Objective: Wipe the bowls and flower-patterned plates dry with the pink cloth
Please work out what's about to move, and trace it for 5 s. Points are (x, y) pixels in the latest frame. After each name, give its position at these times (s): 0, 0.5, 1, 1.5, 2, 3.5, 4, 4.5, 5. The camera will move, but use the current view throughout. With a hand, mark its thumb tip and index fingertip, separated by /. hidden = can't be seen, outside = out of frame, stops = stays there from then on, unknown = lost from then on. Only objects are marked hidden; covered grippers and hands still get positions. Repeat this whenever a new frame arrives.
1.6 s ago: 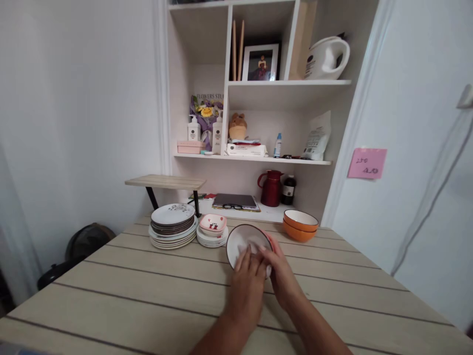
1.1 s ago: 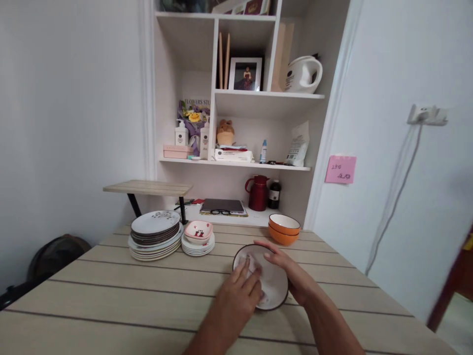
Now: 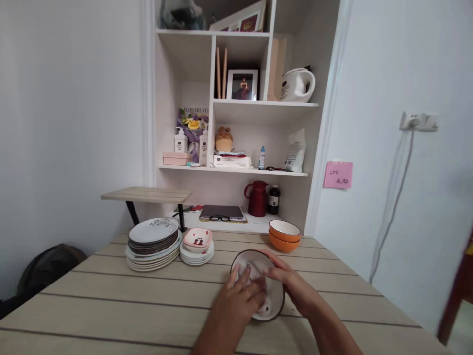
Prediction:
red bowl with white interior: (258, 284) (229, 261) (238, 265) (254, 280) (219, 265) (247, 260) (249, 280) (247, 272) (269, 256)
pink cloth: (250, 279) (231, 269) (241, 272) (249, 279) (224, 271) (250, 269) (236, 264) (240, 284) (257, 301)
left hand: (260, 303)/(265, 296) (235, 283)/(242, 265) (243, 287)/(253, 273) (260, 297)/(257, 289) (229, 284)/(233, 266) (254, 295)/(265, 280) (249, 286)/(248, 278) (237, 295)/(251, 285) (267, 330)/(271, 301)
right hand: (265, 271)/(255, 252) (253, 259)/(248, 241) (251, 261)/(248, 246) (264, 264)/(255, 250) (240, 276)/(234, 249) (259, 249)/(251, 247) (256, 256)/(248, 250) (258, 254)/(256, 246) (282, 246)/(281, 239)

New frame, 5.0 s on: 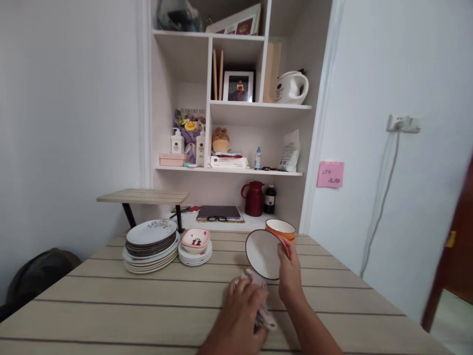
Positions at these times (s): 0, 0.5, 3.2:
red bowl with white interior: (267, 254) (257, 257) (224, 254)
pink cloth: (255, 299) (258, 301) (218, 270)
left hand: (265, 326)/(269, 298) (234, 279)/(245, 262) (215, 264)/(222, 253)
right hand: (279, 245)/(278, 238) (272, 245)/(266, 241) (219, 282)/(207, 266)

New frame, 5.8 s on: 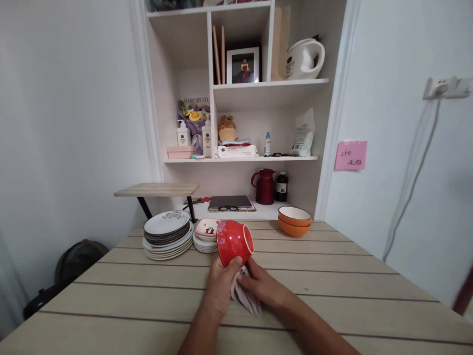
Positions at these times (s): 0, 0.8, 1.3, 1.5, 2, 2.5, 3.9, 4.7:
red bowl with white interior: (234, 244) (242, 244) (263, 243) (270, 242) (268, 242) (273, 240) hidden (257, 250)
pink cloth: hidden (254, 294) (254, 294) (254, 294) (254, 294) (259, 300) (243, 265) (265, 263)
left hand: (242, 258)/(243, 253) (251, 272)/(263, 257) (267, 284)/(273, 259) (244, 261)/(236, 242) (222, 249)/(218, 248) (253, 312)/(254, 260) (232, 260)/(233, 256) (233, 265)/(233, 241)

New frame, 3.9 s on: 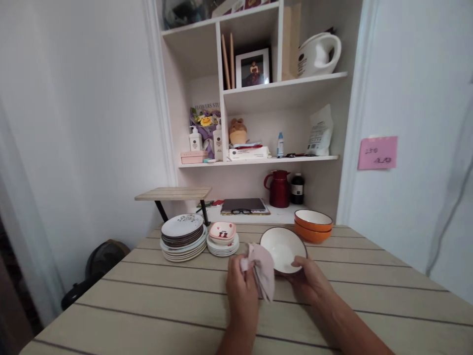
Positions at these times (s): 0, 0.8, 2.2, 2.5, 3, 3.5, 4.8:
red bowl with white interior: hidden (274, 255) (270, 259) (263, 265) (271, 259) (271, 259) (274, 267)
pink cloth: (260, 270) (283, 269) (275, 268) (273, 273) (288, 280) (284, 275) (274, 273)
left hand: (247, 264)/(249, 260) (249, 270)/(248, 245) (277, 291)/(283, 263) (270, 293)/(268, 258) (278, 293)/(292, 268) (274, 279)/(281, 269) (271, 287)/(278, 275)

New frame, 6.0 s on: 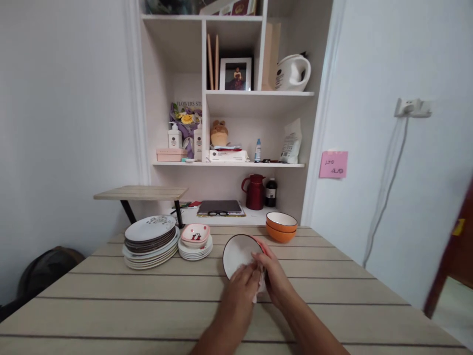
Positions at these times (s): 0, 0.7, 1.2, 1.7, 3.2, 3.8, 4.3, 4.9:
red bowl with white interior: (245, 260) (226, 254) (241, 263) (226, 255) (236, 265) (237, 267) (232, 264) (231, 260)
pink cloth: (256, 276) (232, 266) (245, 275) (233, 267) (249, 281) (241, 280) stops
left hand: (252, 286)/(264, 267) (229, 276)/(240, 263) (245, 287)/(253, 276) (232, 278)/(240, 266) (249, 290)/(253, 279) (243, 286)/(246, 281) (242, 286)/(246, 278) (237, 285)/(247, 275)
right hand: (254, 253)/(251, 237) (241, 259)/(239, 237) (251, 251)/(247, 237) (252, 253)/(241, 235) (248, 255)/(243, 239) (256, 262)/(248, 233) (253, 262)/(246, 235) (246, 255)/(247, 235)

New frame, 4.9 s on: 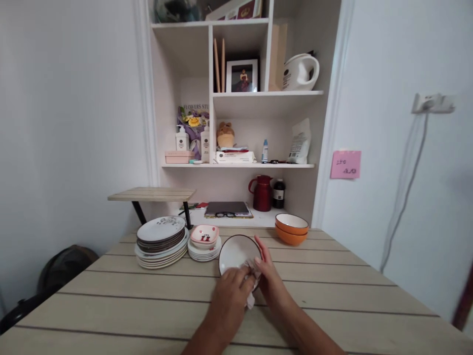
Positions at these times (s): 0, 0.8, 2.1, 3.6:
left hand: (248, 287)/(257, 276) (251, 290)/(261, 281) (242, 287)/(254, 269) (248, 283)/(254, 267)
right hand: (256, 257)/(256, 236) (262, 265)/(255, 237) (244, 267)/(252, 241) (249, 259)/(249, 240)

